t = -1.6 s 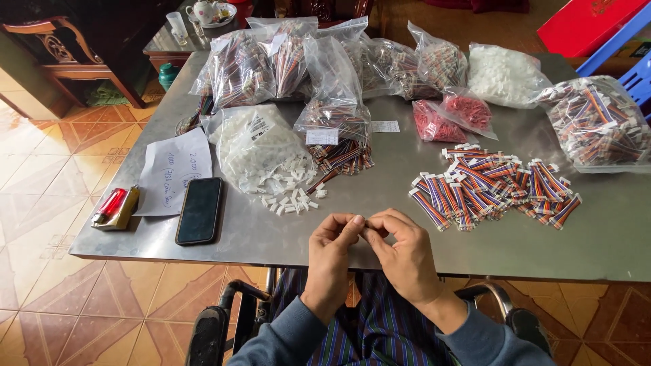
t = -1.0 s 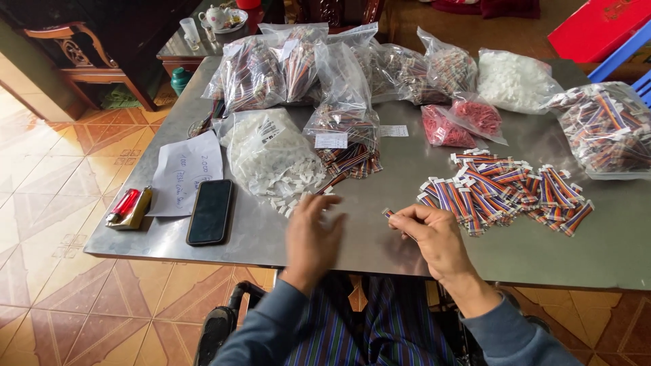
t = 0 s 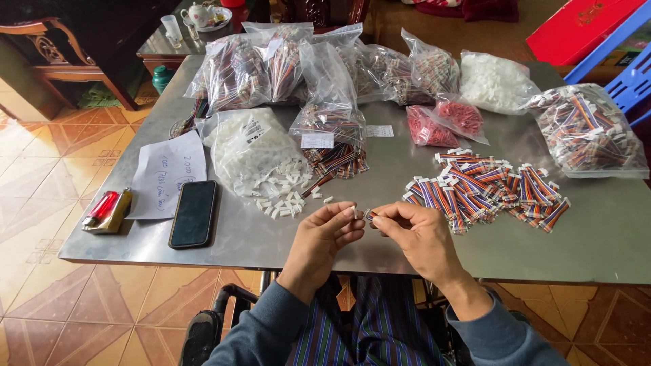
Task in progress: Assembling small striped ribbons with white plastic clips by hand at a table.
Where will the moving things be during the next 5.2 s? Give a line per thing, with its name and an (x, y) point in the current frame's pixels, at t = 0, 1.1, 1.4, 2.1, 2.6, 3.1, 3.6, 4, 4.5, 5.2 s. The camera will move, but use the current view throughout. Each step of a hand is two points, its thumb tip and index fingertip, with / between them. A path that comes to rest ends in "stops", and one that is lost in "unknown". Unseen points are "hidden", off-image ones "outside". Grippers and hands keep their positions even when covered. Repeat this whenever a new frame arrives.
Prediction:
left hand: (352, 211)/(354, 207) (363, 214)/(366, 211) (364, 221)/(366, 210) (363, 222)/(364, 212) (364, 218)/(366, 207) (362, 216)/(363, 206) (361, 217)/(364, 207) (356, 214)/(360, 204) (365, 215)/(372, 222) (362, 213)/(366, 228)

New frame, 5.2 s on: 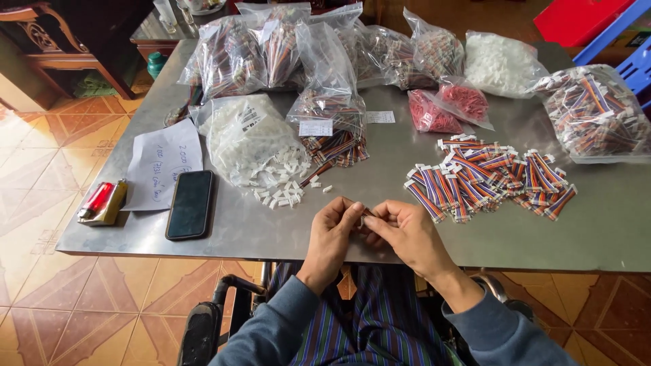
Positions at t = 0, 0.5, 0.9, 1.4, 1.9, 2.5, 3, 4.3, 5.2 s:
striped ribbon cable: (365, 215) (393, 198) (395, 195) (402, 192) hidden hidden hidden hidden hidden
striped ribbon cable: (315, 174) (315, 174) (326, 178) (341, 184) (358, 190) (373, 192) (374, 215) (362, 219) (376, 205)
left hand: (362, 203)/(366, 218) (304, 181)/(305, 177) (302, 179)/(297, 173) (297, 177)/(303, 169) (346, 189)/(344, 188) (368, 221)/(366, 223) (369, 238)/(368, 241) (363, 211)/(356, 221) (346, 198)/(347, 194)
right hand: (363, 218)/(365, 228) (388, 197)/(388, 206) (391, 198)/(389, 201) (399, 192)/(397, 196) (371, 201)/(370, 191) (360, 210)/(363, 215) (369, 204)/(372, 209) (359, 223)/(363, 232) (375, 208)/(380, 217)

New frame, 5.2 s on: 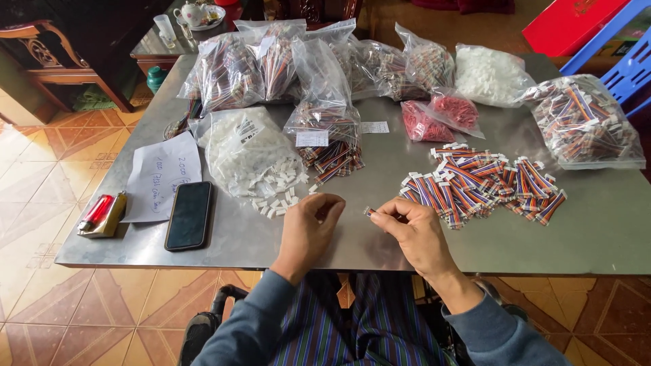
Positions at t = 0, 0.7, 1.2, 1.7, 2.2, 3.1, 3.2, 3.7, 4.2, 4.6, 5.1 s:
striped ribbon cable: (370, 212) (358, 215) (361, 213) (368, 210) (369, 205) (370, 200) (372, 199) (371, 199) (370, 201) (367, 199) (363, 213)
white plastic clip: hidden (353, 209) (355, 211) (363, 209) (364, 204) (365, 198) (367, 198) (366, 197) (366, 200) (361, 197) hidden
left hand: (342, 206)/(343, 202) (348, 206)/(354, 199) (351, 207)/(358, 201) (356, 205)/(359, 197) (360, 207)/(364, 194) (360, 201)/(365, 188) (361, 200)/(367, 188) (361, 200)/(366, 188) (360, 202)/(367, 190) (356, 199)/(360, 189) (362, 205)/(368, 213)
right hand: (370, 216)/(375, 224) (363, 217)/(365, 224) (360, 217)/(364, 227) (366, 212)/(373, 223) (369, 207)/(374, 211) (370, 202)/(377, 205) (371, 200)/(378, 203) (370, 204)/(377, 211) (373, 200)/(375, 205) (370, 203)/(371, 209) (363, 216)/(358, 229)

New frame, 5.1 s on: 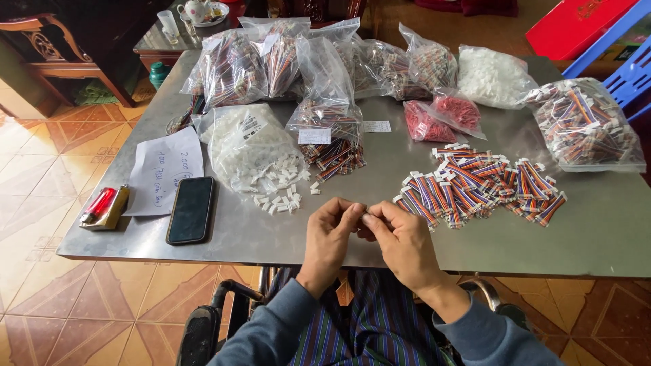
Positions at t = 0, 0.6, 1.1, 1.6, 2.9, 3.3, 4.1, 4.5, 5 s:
striped ribbon cable: (364, 211) (361, 221) (402, 200) (426, 196) hidden hidden hidden hidden hidden
striped ribbon cable: hidden hidden hidden (340, 168) (360, 245) (371, 257) (382, 206) (376, 205) (370, 199)
left hand: (364, 203)/(369, 212) (356, 211)/(359, 223) (330, 188)/(326, 179) (341, 181)/(338, 161) (361, 218)/(356, 212) (371, 223)/(364, 224) (322, 200)/(322, 190) (337, 193)/(336, 189) (358, 191)/(364, 187)
right hand: (364, 214)/(359, 227) (357, 222)/(355, 233) (399, 202)/(400, 202) (402, 192)/(409, 187) (342, 228)/(351, 233) (349, 237)/(359, 244) (382, 209)/(383, 216) (377, 207)/(380, 216) (373, 202)/(374, 211)

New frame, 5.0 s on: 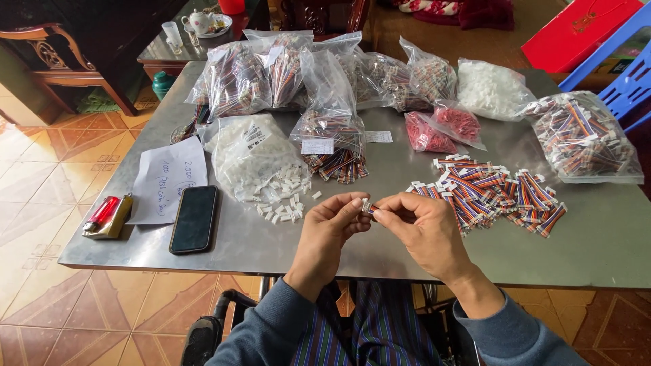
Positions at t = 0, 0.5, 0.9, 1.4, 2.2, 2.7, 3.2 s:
striped ribbon cable: (373, 209) (376, 212) (380, 217) (384, 218) (376, 211) stops
white plastic clip: (365, 205) (368, 209) (372, 213) (378, 214) (370, 210) stops
left hand: (361, 201)/(367, 197) (364, 203)/(371, 200) (369, 206)/(373, 203) (374, 218)/(377, 206) (367, 212)/(370, 202) stops
right hand: (377, 212)/(377, 221) (382, 215)/(384, 224) (383, 218)/(384, 228) (383, 220)/(389, 228) (384, 211)/(384, 220) (375, 216)/(381, 226) (376, 217)/(375, 222)

